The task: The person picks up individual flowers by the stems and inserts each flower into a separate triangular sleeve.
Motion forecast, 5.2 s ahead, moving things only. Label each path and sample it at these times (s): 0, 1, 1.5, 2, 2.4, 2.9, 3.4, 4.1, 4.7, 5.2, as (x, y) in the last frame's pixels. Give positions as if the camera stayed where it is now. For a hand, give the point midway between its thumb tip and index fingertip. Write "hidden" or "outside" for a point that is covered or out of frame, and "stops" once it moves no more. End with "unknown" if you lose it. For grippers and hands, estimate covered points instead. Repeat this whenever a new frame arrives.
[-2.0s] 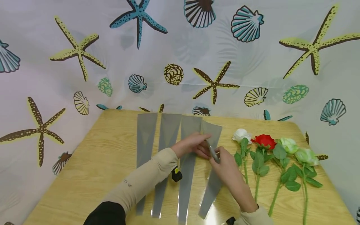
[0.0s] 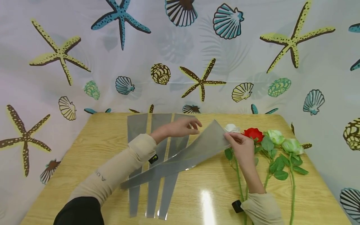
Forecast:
left hand: (201, 129) (217, 135) (216, 138) (218, 142) (217, 143) (222, 138) (215, 140) (213, 142) (213, 144) (212, 145)
right hand: (224, 133) (221, 135) (222, 130) (219, 136) (216, 143) (215, 143) (218, 140) (224, 137) (225, 139) (225, 140)

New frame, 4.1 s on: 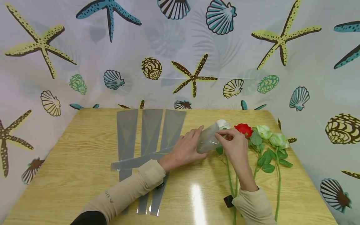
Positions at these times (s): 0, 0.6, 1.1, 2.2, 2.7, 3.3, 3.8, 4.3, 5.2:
left hand: (205, 138) (205, 140) (204, 141) (203, 143) (202, 145) (200, 145) (199, 148) (199, 147) (192, 144)
right hand: (215, 133) (217, 135) (216, 136) (209, 140) (209, 140) (208, 139) (206, 142) (209, 141) (229, 143)

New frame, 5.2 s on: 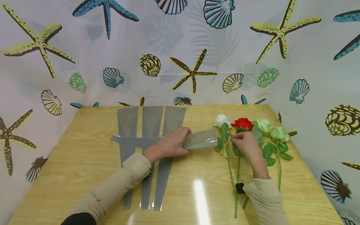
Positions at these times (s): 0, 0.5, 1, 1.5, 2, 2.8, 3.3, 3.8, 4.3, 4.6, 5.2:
gray translucent triangular flower sleeve: (178, 142) (176, 142) (176, 142) (173, 146) (174, 148) (177, 146) (176, 145) stops
white rose with green stem: (227, 145) (227, 145) (226, 137) (241, 117) (250, 113) (234, 119) (228, 122) (223, 123) (213, 125) (212, 124) (211, 128)
left hand: (192, 140) (191, 141) (190, 141) (187, 145) (187, 149) (192, 143) (193, 141) (193, 138) stops
right hand: (229, 139) (224, 142) (225, 134) (238, 118) (248, 113) (233, 119) (227, 120) (222, 122) (214, 124) (215, 121) (217, 125)

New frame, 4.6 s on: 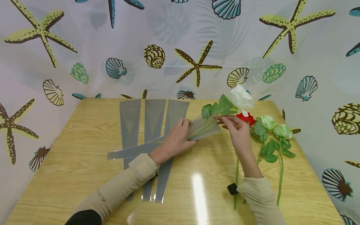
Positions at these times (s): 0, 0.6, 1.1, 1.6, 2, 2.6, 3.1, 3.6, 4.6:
white rose with green stem: (217, 119) (216, 124) (209, 128) (208, 128) (206, 129) (202, 129) (198, 128) stops
left hand: (195, 131) (195, 131) (195, 131) (194, 130) (195, 131) (194, 129) (194, 129) (198, 128) (193, 121)
right hand: (219, 117) (221, 121) (219, 127) (233, 119) (230, 118) (227, 119) (223, 121) (225, 118) (227, 119)

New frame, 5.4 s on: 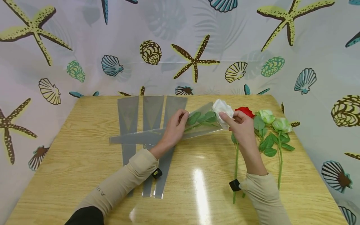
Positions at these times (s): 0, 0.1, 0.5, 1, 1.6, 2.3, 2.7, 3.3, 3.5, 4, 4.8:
white rose with green stem: (196, 122) (196, 123) (194, 123) (194, 122) (194, 122) (194, 123) (193, 124) (192, 125) (192, 125) (191, 126) (190, 127)

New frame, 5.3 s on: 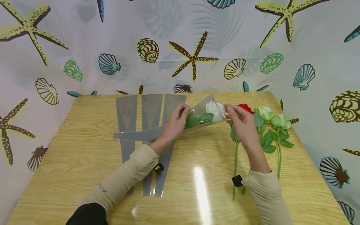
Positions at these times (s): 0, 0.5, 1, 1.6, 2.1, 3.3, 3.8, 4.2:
left hand: (191, 110) (190, 109) (188, 111) (189, 111) (188, 109) (187, 109) (189, 102) (193, 108)
right hand: (224, 107) (222, 108) (216, 111) (217, 112) (219, 111) (218, 111) (221, 109) (218, 110)

